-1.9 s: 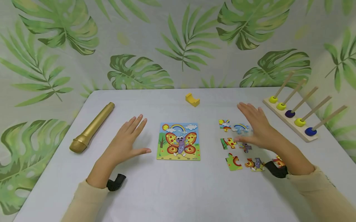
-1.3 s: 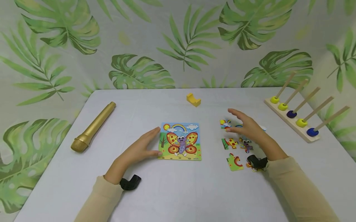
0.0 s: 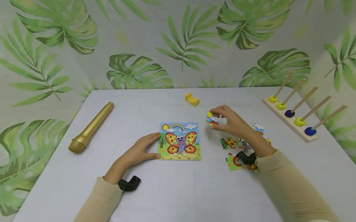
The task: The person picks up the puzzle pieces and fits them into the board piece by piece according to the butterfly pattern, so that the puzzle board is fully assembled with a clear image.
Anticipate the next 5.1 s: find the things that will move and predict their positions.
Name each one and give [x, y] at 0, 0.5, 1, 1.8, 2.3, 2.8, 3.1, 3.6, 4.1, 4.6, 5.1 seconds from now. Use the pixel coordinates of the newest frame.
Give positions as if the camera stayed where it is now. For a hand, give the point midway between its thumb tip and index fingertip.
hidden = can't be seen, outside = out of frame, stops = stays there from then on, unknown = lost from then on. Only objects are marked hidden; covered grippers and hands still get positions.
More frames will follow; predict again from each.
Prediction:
sun puzzle piece: [213, 118] [176, 127] [169, 130] stops
rainbow puzzle piece: [240, 128] [240, 128] [240, 128] [240, 128] [240, 128] [240, 128] [240, 128] [240, 128] [239, 127] [240, 128] [234, 119]
right hand: [211, 120] [176, 128] [171, 133] [171, 129] [171, 131] [180, 123] [205, 118] [237, 119] [240, 126] [239, 128] [231, 119]

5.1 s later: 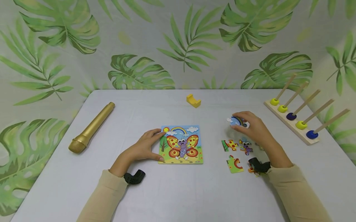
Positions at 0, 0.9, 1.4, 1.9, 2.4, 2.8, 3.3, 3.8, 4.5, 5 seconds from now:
rainbow puzzle piece: [236, 121] [179, 133] stops
right hand: [233, 121] [181, 134] [178, 132] [178, 133] [183, 132] [183, 132] [207, 121] [251, 122] [260, 129] [259, 130]

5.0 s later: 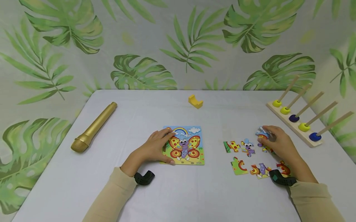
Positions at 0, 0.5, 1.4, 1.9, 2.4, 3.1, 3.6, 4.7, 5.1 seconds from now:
cloud puzzle piece: [263, 133] [249, 125] [194, 133] stops
left hand: [178, 147] [178, 147] [180, 142] [188, 142] [190, 143] [168, 148] [169, 149] unknown
right hand: [261, 131] [247, 126] [195, 135] [193, 134] [192, 135] [192, 136] [206, 128] [227, 146] [221, 141]

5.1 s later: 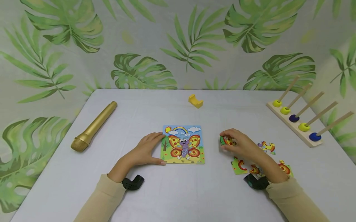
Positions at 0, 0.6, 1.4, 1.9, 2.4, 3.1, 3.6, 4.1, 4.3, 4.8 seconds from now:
tree and wing puzzle piece: [228, 141] [183, 141] [173, 142] stops
right hand: [222, 141] [179, 141] [174, 143] [174, 143] [175, 143] [191, 133] [237, 136] [245, 144] stops

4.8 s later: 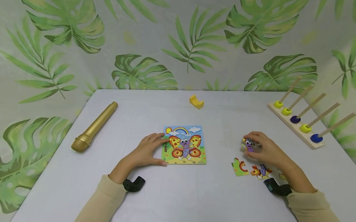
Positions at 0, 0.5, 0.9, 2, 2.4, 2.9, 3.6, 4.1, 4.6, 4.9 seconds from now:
butterfly face puzzle piece: [249, 145] [220, 143] [193, 147] [184, 144] stops
right hand: [245, 145] [218, 144] [191, 148] [182, 145] [183, 143] [184, 142] [202, 134] [258, 135] [268, 142] [268, 145]

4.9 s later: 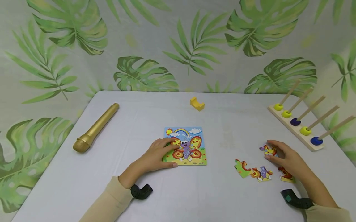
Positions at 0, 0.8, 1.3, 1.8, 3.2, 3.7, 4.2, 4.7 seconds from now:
yellow wing puzzle piece: [269, 150] [269, 149] [239, 141] [200, 145] [195, 144] stops
right hand: [268, 147] [264, 147] [236, 141] [199, 145] [192, 144] [196, 144] [196, 143] [198, 140]

